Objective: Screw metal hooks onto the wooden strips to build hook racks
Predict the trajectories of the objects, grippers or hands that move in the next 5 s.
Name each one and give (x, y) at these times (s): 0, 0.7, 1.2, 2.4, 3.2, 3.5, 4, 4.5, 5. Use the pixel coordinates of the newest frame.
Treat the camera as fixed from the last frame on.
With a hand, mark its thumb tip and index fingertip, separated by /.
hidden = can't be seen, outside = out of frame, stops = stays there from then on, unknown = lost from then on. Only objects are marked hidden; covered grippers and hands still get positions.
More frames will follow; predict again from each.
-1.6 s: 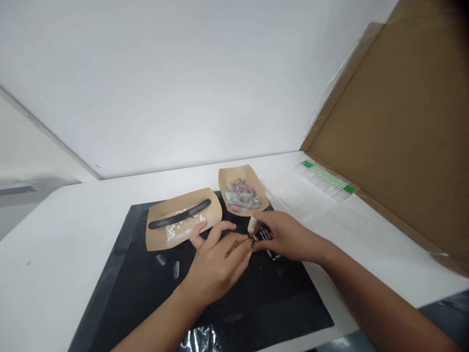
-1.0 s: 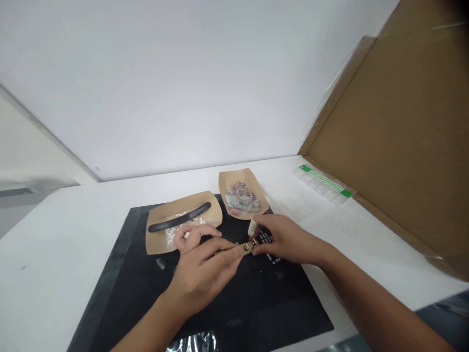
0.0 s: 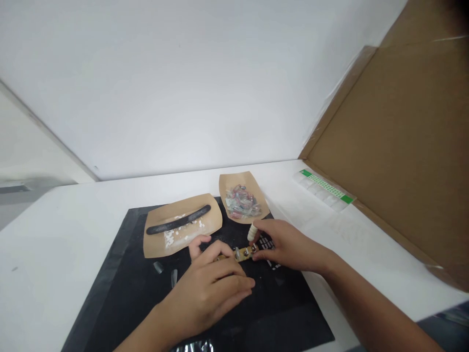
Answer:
clear plastic nail tip: (174, 278) (174, 278) (174, 278) (174, 278) (169, 278) (211, 254) (224, 246) (231, 245) (229, 244)
left hand: (249, 286)/(254, 285) (237, 275)/(241, 264) (158, 312)/(171, 305) (168, 294)/(173, 285) (162, 291)/(167, 286) (200, 267)/(206, 264) (225, 246)/(230, 243) (230, 246)/(234, 236) (233, 247)/(228, 245)
right hand: (254, 260)/(254, 244) (254, 258)/(255, 246) (254, 261)/(253, 244) (256, 231)/(266, 229) (254, 232)/(271, 233) (244, 244)/(249, 239) (231, 255)/(231, 255) (231, 254)/(232, 241) (229, 264)/(230, 246)

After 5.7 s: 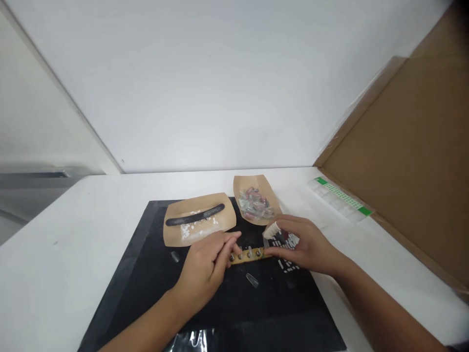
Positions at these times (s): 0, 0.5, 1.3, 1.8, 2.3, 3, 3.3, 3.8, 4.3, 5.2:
left hand: (233, 242)/(244, 239) (225, 238)/(230, 226) (221, 236)/(227, 225) (225, 239)/(237, 230) (222, 237)/(226, 205) (222, 239)/(223, 211) (222, 241)/(225, 221) (223, 241)/(220, 211) (223, 240)/(222, 211) (244, 264)/(247, 257)
right hand: (266, 251)/(270, 241) (262, 259)/(266, 246) (262, 261)/(261, 251) (263, 260)/(261, 248) (262, 261)/(261, 248) (262, 258)/(268, 256) (262, 257)/(269, 259) (261, 255)/(267, 257) (262, 257)/(263, 253) (263, 259)/(262, 245)

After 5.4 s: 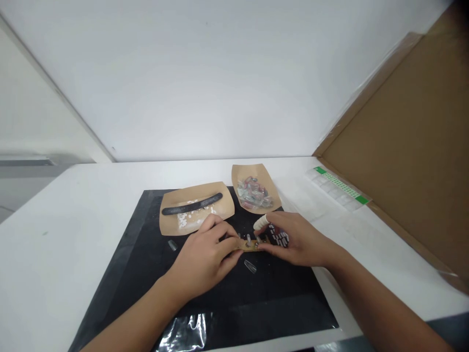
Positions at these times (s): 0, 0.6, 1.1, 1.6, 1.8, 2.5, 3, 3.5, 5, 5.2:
left hand: (241, 249)/(244, 247) (239, 245)/(240, 247) (239, 246)/(242, 246) (235, 246)/(233, 247) stops
right hand: (262, 246)/(260, 234) (261, 251)/(263, 237) (260, 250)/(263, 237) (261, 251)/(263, 243) (261, 249)/(262, 238) (271, 245)/(268, 234) (268, 246)/(269, 240) (267, 246)/(268, 241) (266, 248)/(270, 235) (266, 245)/(268, 235)

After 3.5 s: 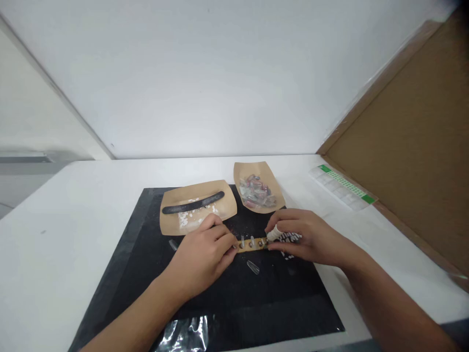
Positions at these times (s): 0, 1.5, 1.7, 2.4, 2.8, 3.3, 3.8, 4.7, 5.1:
wooden strip with metal pegs: (250, 244) (251, 245) (252, 246) (246, 250) (255, 253) stops
small metal peg: (267, 242) (269, 242) (268, 244) (260, 245) (256, 248) (251, 245) (241, 234) stops
left hand: (238, 246)/(237, 248) (238, 246)/(239, 247) (237, 246)/(239, 247) (257, 259)/(256, 243) (253, 252)/(257, 249) (248, 249)/(252, 247) (240, 238)/(240, 236) (242, 237)/(244, 234) (246, 242)/(247, 241)
right hand: (272, 247)/(273, 242) (270, 249)/(274, 236) (270, 247)/(272, 236) (261, 250)/(262, 234) (258, 259)/(257, 239) (263, 253)/(260, 237) (274, 221)/(268, 218) (258, 237)/(274, 239) (250, 252)/(257, 241)

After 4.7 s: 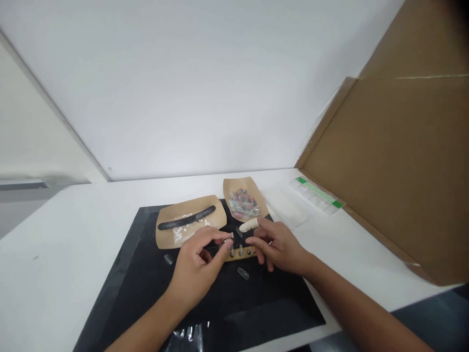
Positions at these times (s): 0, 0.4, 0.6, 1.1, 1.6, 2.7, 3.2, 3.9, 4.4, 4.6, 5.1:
small metal peg: (229, 238) (231, 240) (233, 242) (233, 247) (235, 248) (256, 246) (255, 246) (256, 244) (255, 248) stops
left hand: (230, 242)/(231, 239) (234, 246)/(234, 245) (234, 247)/(233, 246) (235, 247)/(234, 251) (237, 249)/(239, 246) (223, 241)/(233, 235) (217, 239)/(221, 211) (220, 241)/(222, 223) (219, 241)/(219, 223) (213, 237)/(217, 219) (206, 234)/(200, 203)
right hand: (244, 241)/(257, 242) (236, 253)/(242, 244) (238, 248)/(238, 231) (236, 252)/(237, 233) (242, 247)/(244, 238) (259, 246)/(262, 242) (253, 245)/(261, 243) (256, 234)/(261, 237) (254, 243)/(260, 241) (257, 230)/(262, 236) (258, 211)/(263, 211)

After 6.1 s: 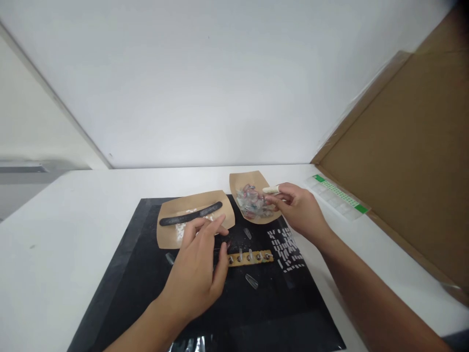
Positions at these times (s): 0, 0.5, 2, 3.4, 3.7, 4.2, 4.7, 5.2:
wooden strip with metal pegs: (251, 258) (251, 258) (251, 258) (239, 258) stops
translucent plastic nail tip: (265, 198) (254, 222) (241, 241) (229, 250) (229, 253) hidden hidden hidden
left hand: (222, 246)/(228, 216) (225, 247)/(237, 229) (236, 248)/(236, 239) (222, 265)/(217, 265) (224, 264)/(217, 266) (222, 264)/(216, 267) (222, 266)/(216, 267) (224, 266)/(220, 261)
right hand: (264, 194)/(272, 202) (253, 218)/(252, 206) (245, 252)/(243, 232) (234, 265)/(240, 255) (232, 264)/(238, 256) (230, 268)/(236, 259) (233, 268)/(234, 255) (232, 271)/(233, 256)

